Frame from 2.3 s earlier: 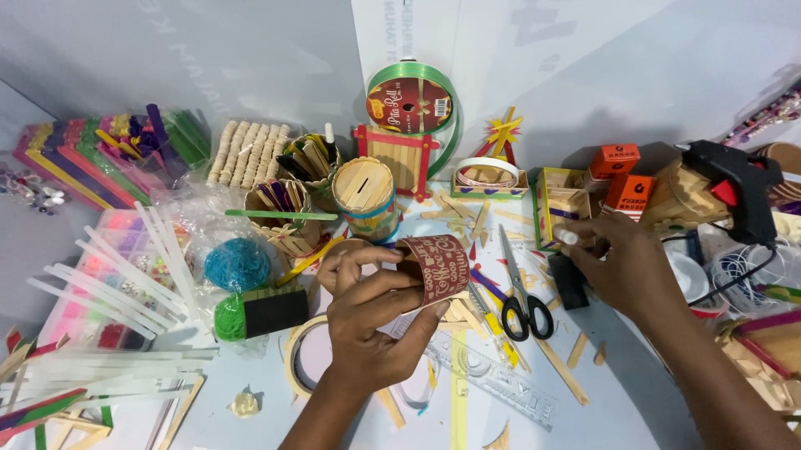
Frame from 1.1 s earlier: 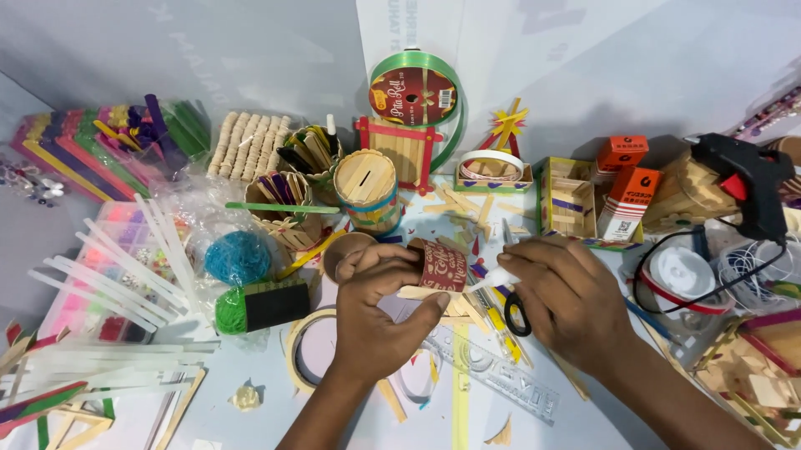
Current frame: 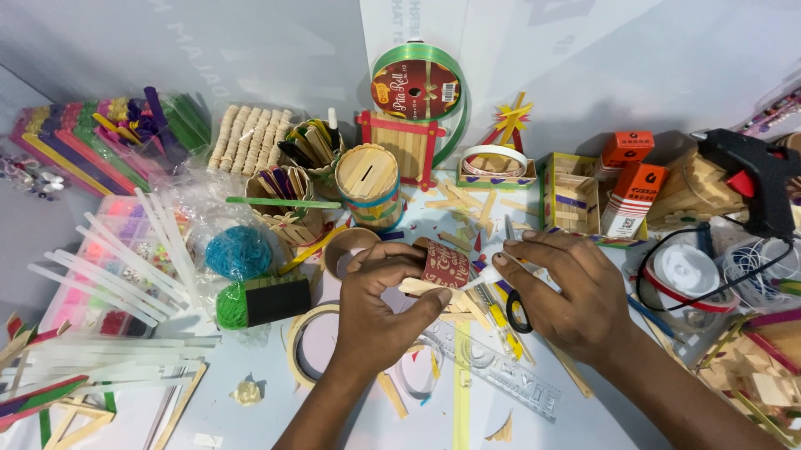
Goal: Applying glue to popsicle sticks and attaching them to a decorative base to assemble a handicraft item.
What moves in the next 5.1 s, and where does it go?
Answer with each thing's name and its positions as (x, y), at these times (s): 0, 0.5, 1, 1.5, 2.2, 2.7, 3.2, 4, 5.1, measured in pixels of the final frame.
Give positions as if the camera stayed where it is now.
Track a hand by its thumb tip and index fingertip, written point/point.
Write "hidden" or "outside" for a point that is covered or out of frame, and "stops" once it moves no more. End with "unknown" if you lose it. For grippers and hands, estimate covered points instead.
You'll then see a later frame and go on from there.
red printed paper cup ring with popsicle sticks: (441, 267) (440, 266) (445, 269) (443, 273) (446, 275) (450, 271) stops
small white glue bottle: (496, 271) (492, 270) (485, 270) (472, 272) (505, 248) (590, 200) (573, 227) stops
left hand: (447, 291)/(441, 279) (445, 289)/(436, 277) (451, 292)/(438, 284) (453, 298)/(445, 286) (453, 296)/(446, 285) (460, 300)/(450, 295) (462, 300)/(459, 290) stops
right hand: (511, 265)/(498, 257) (508, 261)/(496, 255) (494, 264)/(489, 255) (492, 270)/(476, 256) (498, 260)/(500, 237) (575, 207)/(589, 191) (564, 220)/(588, 182) (467, 305)/(461, 243) (461, 308)/(460, 246)

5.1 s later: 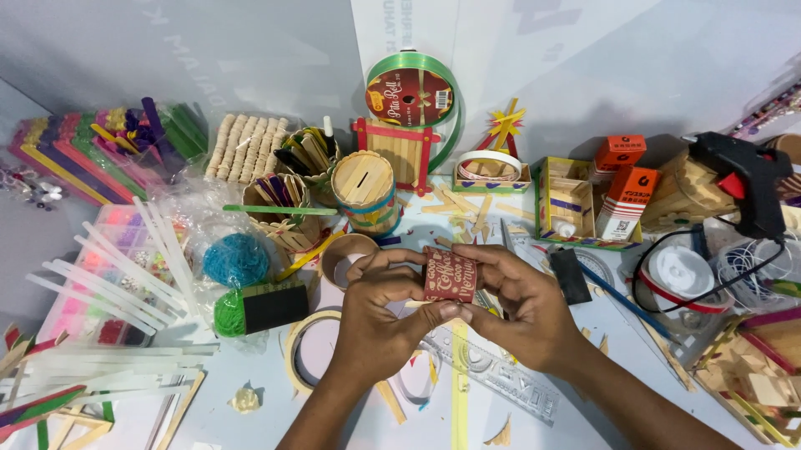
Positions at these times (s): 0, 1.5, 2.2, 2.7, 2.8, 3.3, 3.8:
red printed paper cup ring with popsicle sticks: (449, 276) (447, 273) (471, 262) (465, 262) (462, 264) (455, 269) (448, 274)
left hand: (461, 306)/(456, 294) (453, 294)/(452, 294) (446, 291)/(443, 272) (445, 289)/(437, 287) (445, 287)/(435, 287) (441, 283)/(440, 276) (430, 280)/(434, 287)
right hand: (455, 311)/(453, 250) (451, 304)/(451, 248) (480, 293)/(476, 236) (479, 287)/(468, 238) (477, 286)/(464, 239) (472, 292)/(459, 244) (477, 307)/(461, 242)

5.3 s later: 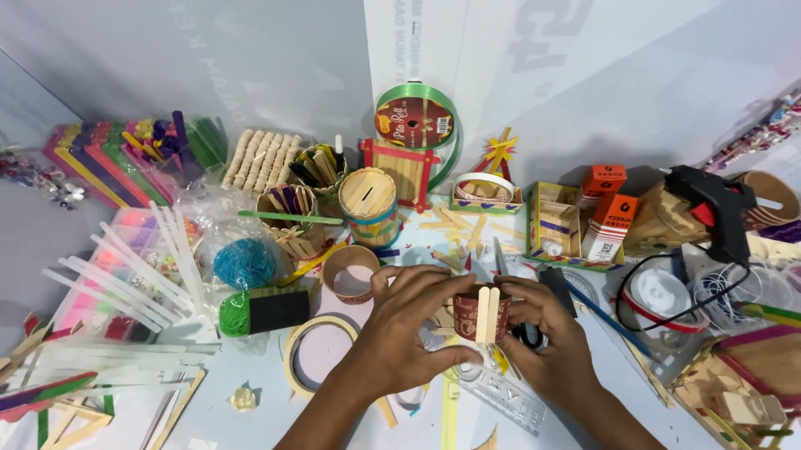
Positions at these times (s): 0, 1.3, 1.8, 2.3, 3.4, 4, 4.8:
red printed paper cup ring with popsicle sticks: (481, 315) (461, 306) (463, 326) (460, 321) (466, 323) (493, 335) (490, 337)
left hand: (480, 362)/(474, 276) (457, 325)/(446, 244) (454, 313)/(463, 264) (450, 302)/(460, 259) (476, 346)/(478, 269) (472, 315)/(481, 289) (471, 316)/(484, 304)
right hand: (492, 336)/(506, 287) (507, 322)/(519, 279) (498, 346)/(491, 308) (495, 339)/(491, 296) (486, 358)/(495, 300) (480, 365)/(491, 309) (481, 366)/(487, 315)

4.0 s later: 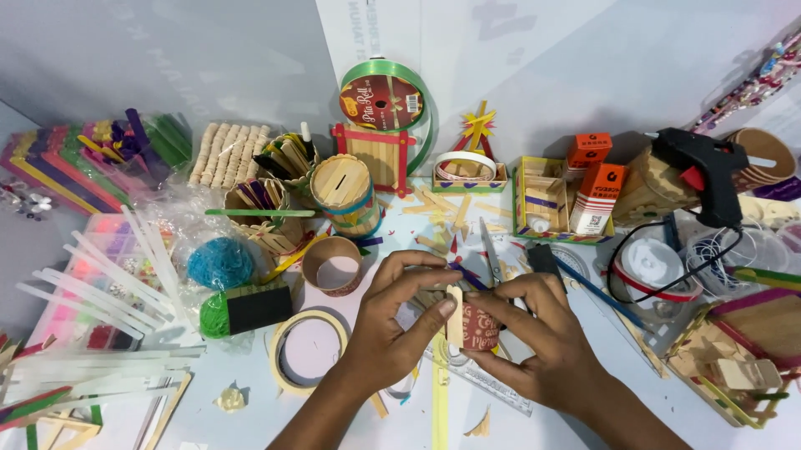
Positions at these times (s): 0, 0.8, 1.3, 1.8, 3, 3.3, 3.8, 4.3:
red printed paper cup ring with popsicle sticks: (473, 321) (470, 324) (468, 294) (473, 290) (457, 283) (456, 290) (454, 293) (451, 295)
small white glue bottle: (538, 224) (538, 224) (538, 224) (538, 224) (548, 210) (532, 247) (470, 277) (466, 279)
left hand: (448, 303)/(458, 275) (448, 304)/(462, 290) (452, 318)/(449, 314) (452, 320)/(450, 321) (437, 302)/(440, 300) (434, 299)/(439, 301) (430, 303)/(438, 297) (428, 300)/(436, 294)
right hand: (464, 352)/(471, 295) (464, 353)/(467, 301) (500, 325)/(482, 281) (483, 328)/(485, 262) (538, 219)/(548, 206) (522, 262)/(521, 243) (479, 272)/(470, 265) (475, 273)/(467, 269)

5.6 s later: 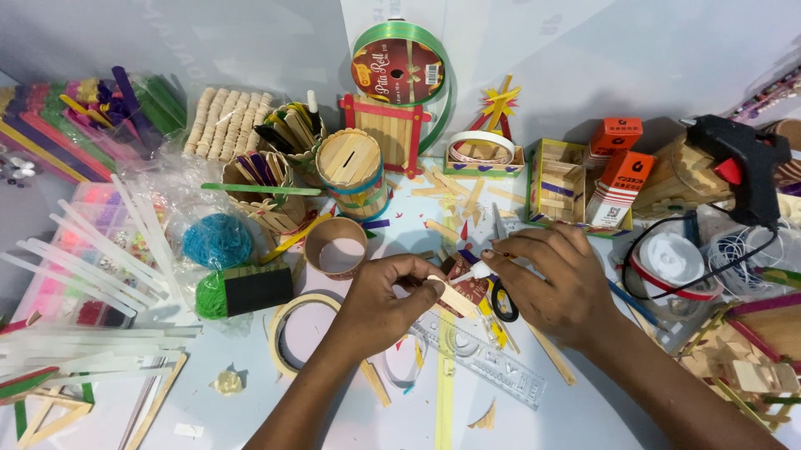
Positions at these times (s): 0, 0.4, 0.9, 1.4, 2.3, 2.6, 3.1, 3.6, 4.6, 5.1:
red printed paper cup ring with popsicle sticks: (462, 281) (460, 278) (459, 275) (458, 277) (468, 305) (465, 297) (461, 294) (458, 293) (464, 305) (467, 302)
small white glue bottle: (483, 267) (490, 266) (490, 267) (489, 264) (501, 274) (501, 269) (501, 267) (501, 266) (508, 279) (511, 278)
left hand: (437, 289)/(445, 286) (434, 285)/(440, 284) (433, 278)/(440, 277) (433, 280)/(440, 278) (453, 300)/(456, 302) (441, 295)/(444, 290) (448, 287)/(455, 287) (445, 288)/(449, 264) (436, 288)/(441, 289) (440, 289)/(447, 285)
right hand: (495, 261)/(486, 257) (502, 259)/(494, 255) (503, 259)/(491, 253) (498, 258)/(488, 253) (489, 293)/(478, 274) (488, 287)/(477, 267) (491, 280)/(478, 263) (493, 281)/(479, 264) (497, 303)/(481, 278) (497, 303)/(483, 278)

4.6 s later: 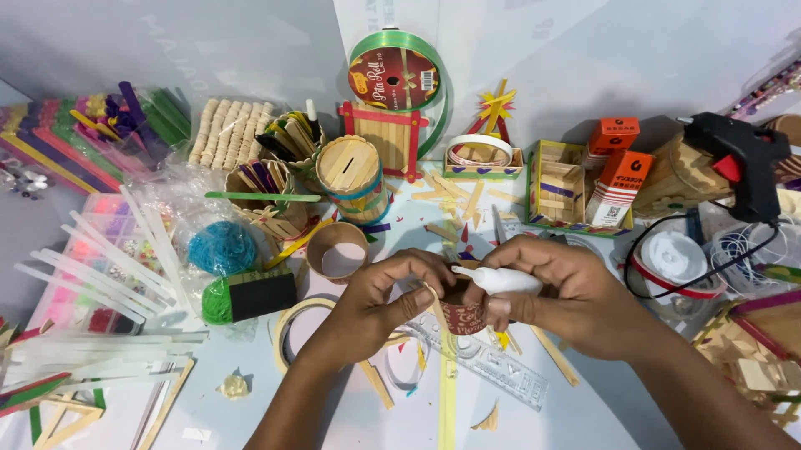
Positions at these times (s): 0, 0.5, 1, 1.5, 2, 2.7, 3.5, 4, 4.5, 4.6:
red printed paper cup ring with popsicle sticks: (462, 307) (465, 305) (464, 296) (446, 288) (444, 287) (445, 287) (446, 268) (440, 261) stops
small white glue bottle: (504, 281) (506, 280) (509, 260) (487, 280) (483, 282) (505, 266) (479, 287) (478, 292) (477, 297) (477, 299)
left hand: (434, 291)/(439, 292) (437, 292)/(445, 289) (447, 296)/(444, 295) (429, 272)/(422, 294) (429, 268)/(426, 289) (429, 269)/(428, 288) (440, 279)/(441, 277) (443, 275)/(447, 276) (449, 278)/(450, 276) (449, 277)/(448, 275)
right hand: (494, 306)/(479, 281) (494, 305)/(480, 281) (501, 280)/(487, 256) (509, 282)/(488, 267) (501, 286)/(487, 268) (500, 280)/(499, 254) (478, 304)/(492, 274) (474, 306)/(491, 283) (472, 312)/(488, 290) (471, 313)/(487, 290)

